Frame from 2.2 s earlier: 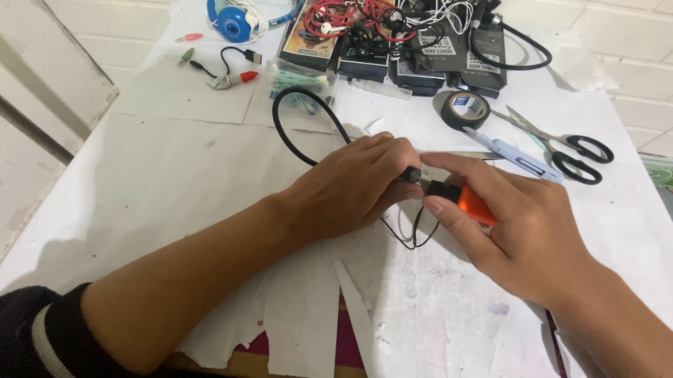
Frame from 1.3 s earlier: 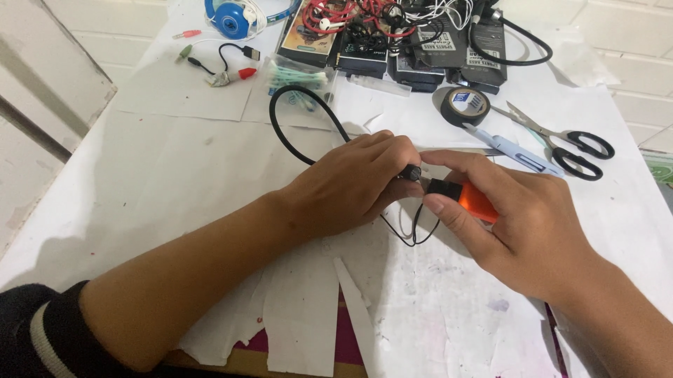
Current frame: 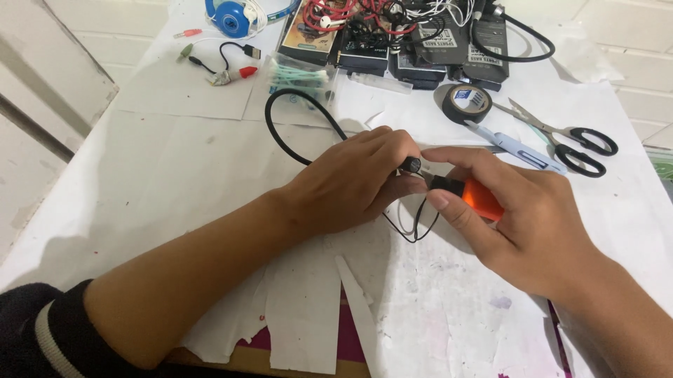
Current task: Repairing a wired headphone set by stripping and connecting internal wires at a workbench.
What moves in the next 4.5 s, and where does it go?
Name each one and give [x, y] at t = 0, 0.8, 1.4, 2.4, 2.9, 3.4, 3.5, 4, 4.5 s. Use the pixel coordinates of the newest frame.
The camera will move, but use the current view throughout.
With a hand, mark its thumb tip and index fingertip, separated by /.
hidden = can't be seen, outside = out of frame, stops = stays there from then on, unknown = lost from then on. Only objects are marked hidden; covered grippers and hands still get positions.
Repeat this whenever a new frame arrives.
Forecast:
right hand: [440, 196]/[430, 152] [439, 197]/[430, 155] [437, 194]/[429, 171] stops

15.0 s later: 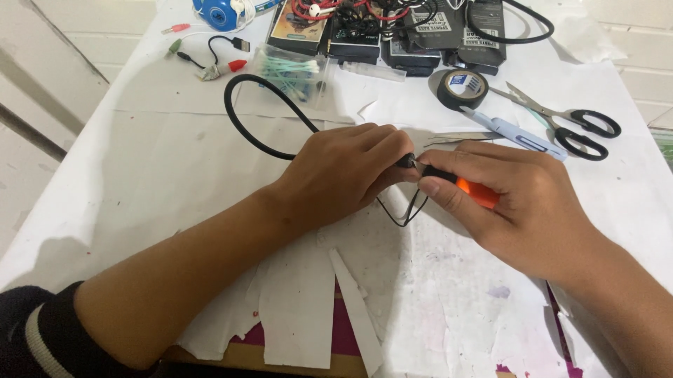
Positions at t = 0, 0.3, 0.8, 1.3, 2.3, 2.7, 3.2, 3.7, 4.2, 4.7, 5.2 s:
orange and black utility knife: [477, 193] [476, 192] [477, 190] [492, 182] [482, 229] [483, 234] stops
left hand: [416, 171]/[396, 158] [416, 172]/[393, 159] [414, 173]/[395, 160] [414, 171]/[399, 149] [406, 161]/[414, 140] [408, 163]/[413, 143] [409, 163]/[413, 145] [410, 166]/[411, 146] [411, 167]/[416, 143] stops
right hand: [426, 184]/[417, 157] [425, 184]/[416, 157] [425, 182]/[414, 157] [440, 169]/[431, 150] [451, 151]/[418, 129] [441, 158]/[411, 138] [439, 158]/[412, 140] [436, 161]/[412, 142] stops

